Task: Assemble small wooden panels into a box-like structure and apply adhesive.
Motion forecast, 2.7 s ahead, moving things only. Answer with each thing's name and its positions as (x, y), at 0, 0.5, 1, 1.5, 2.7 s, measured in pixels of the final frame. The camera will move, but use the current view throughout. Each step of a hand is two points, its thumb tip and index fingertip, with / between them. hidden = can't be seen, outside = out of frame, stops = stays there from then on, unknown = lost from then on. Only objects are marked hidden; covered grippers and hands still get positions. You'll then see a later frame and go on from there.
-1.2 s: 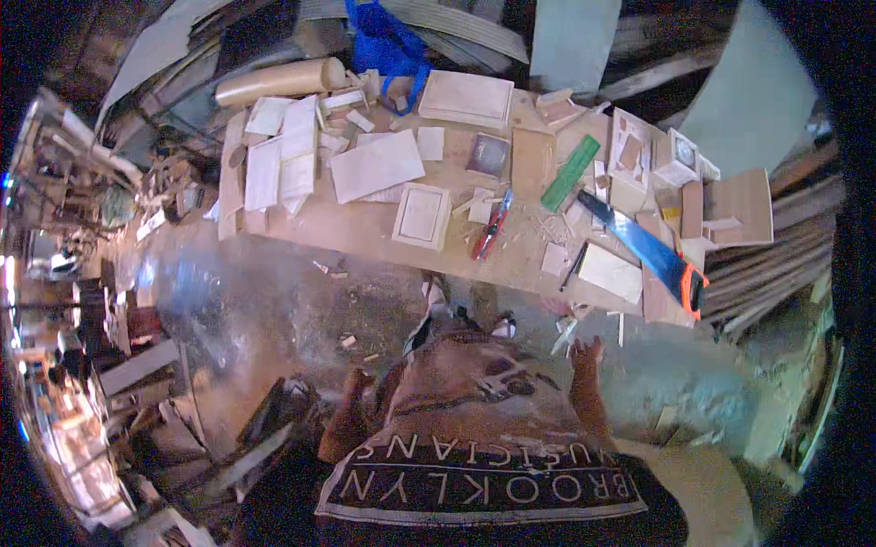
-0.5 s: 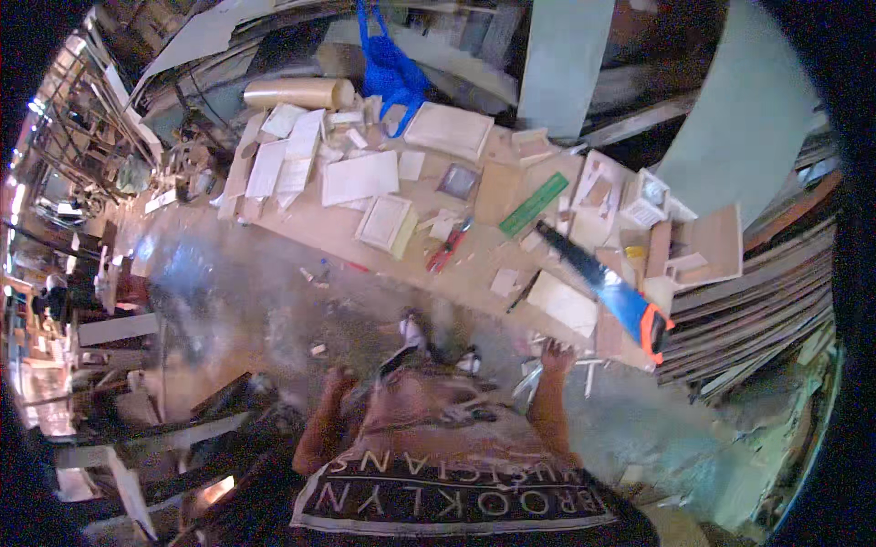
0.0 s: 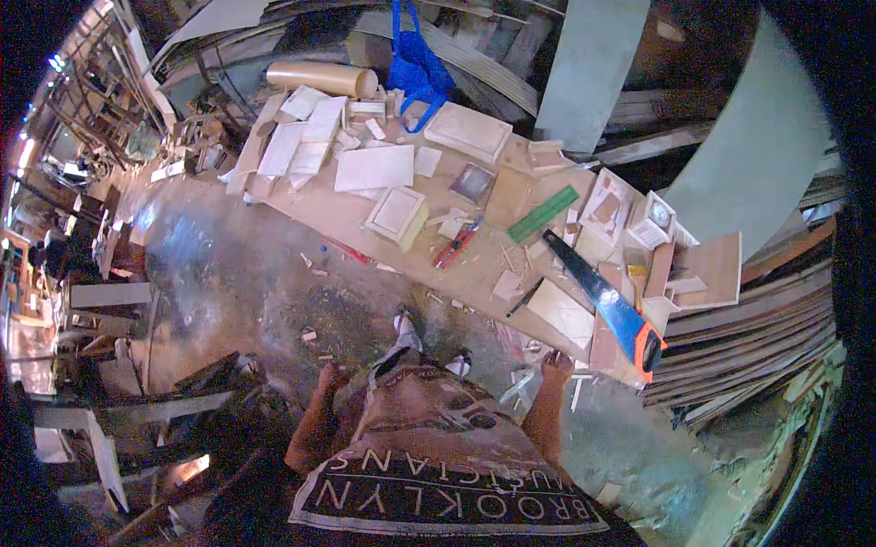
left hand: (353, 370)/(347, 365) (348, 318)/(341, 308) (375, 238)/(388, 198) (381, 241)/(399, 211) (379, 242)/(385, 191)
right hand: (555, 352)/(557, 346) (573, 356)/(568, 350) (582, 374)/(579, 369) (473, 271)/(487, 261) (405, 234)/(400, 213)

